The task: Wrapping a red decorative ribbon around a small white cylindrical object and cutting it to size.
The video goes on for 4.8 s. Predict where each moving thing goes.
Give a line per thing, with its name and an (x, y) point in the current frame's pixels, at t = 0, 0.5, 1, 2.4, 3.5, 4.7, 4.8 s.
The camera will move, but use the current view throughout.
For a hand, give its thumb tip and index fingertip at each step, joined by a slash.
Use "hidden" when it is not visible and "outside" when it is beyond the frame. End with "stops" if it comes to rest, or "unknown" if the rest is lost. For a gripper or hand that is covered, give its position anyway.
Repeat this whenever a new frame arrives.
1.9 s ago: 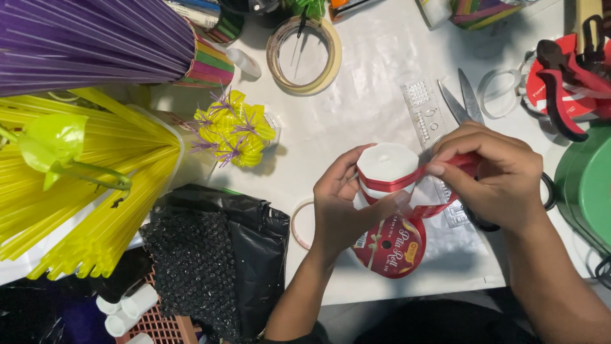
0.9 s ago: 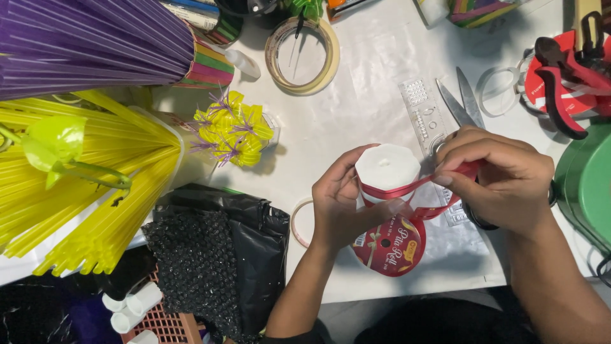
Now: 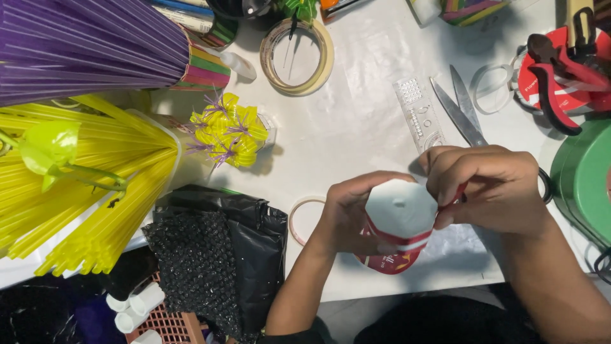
small white octagonal pot: (400, 213) (393, 226) (394, 257) (405, 282) (411, 265) (396, 277) (397, 277)
red decorative ribbon: (437, 219) (431, 228) (435, 251) (438, 272) (422, 238) (425, 259) (424, 260)
left hand: (402, 247)/(406, 183) (375, 258)/(410, 195) (379, 292)/(419, 230) (376, 296)/(418, 271) (388, 276)/(416, 247) (378, 292)/(416, 248) (377, 293)/(415, 251)
right hand: (430, 223)/(447, 201) (430, 229)/(439, 214) (444, 251)/(437, 248) (467, 257)/(452, 264) (434, 251)/(447, 226) (436, 265)/(426, 253) (426, 263)/(425, 255)

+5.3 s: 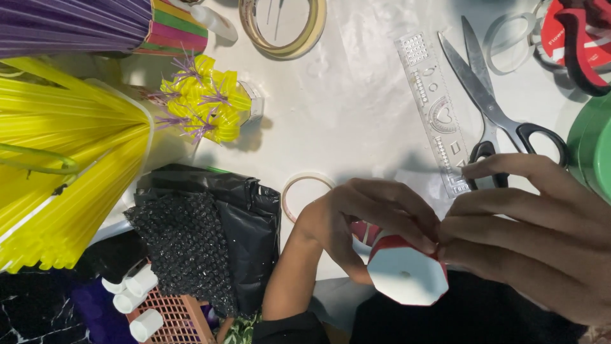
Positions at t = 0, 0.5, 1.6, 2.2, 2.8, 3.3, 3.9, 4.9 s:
red decorative ribbon: (438, 254) (438, 253) (440, 254) (439, 253) (438, 252) (442, 255) (458, 244) (435, 250)
left hand: (383, 281)/(425, 247) (389, 281)/(426, 248) (374, 282)/(424, 252) (373, 279)/(421, 252) (376, 282)/(423, 244) (371, 279)/(419, 242) stops
right hand: (448, 268)/(432, 248) (444, 262)/(440, 250) (463, 258)/(435, 254) (465, 287)/(441, 261) (466, 270)/(434, 241) (484, 274)/(434, 242) (483, 274)/(462, 242) (455, 261)/(433, 233)

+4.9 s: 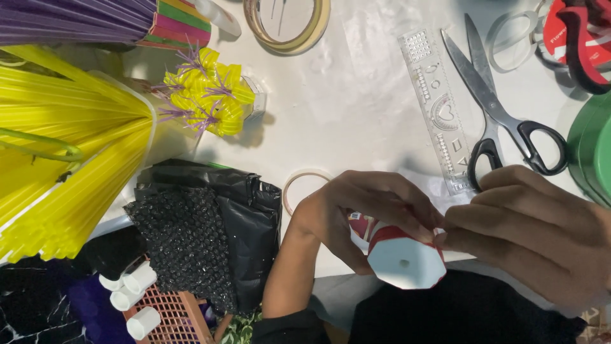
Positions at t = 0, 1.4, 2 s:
small white octagonal pot: (406, 258) (408, 249) (375, 164)
red decorative ribbon: (436, 243) (435, 230) (439, 183)
left hand: (371, 273)/(423, 233) (384, 268)/(422, 221) (376, 200)/(369, 131)
right hand: (455, 254)/(434, 227) (459, 235)/(447, 216) (448, 187)/(444, 180)

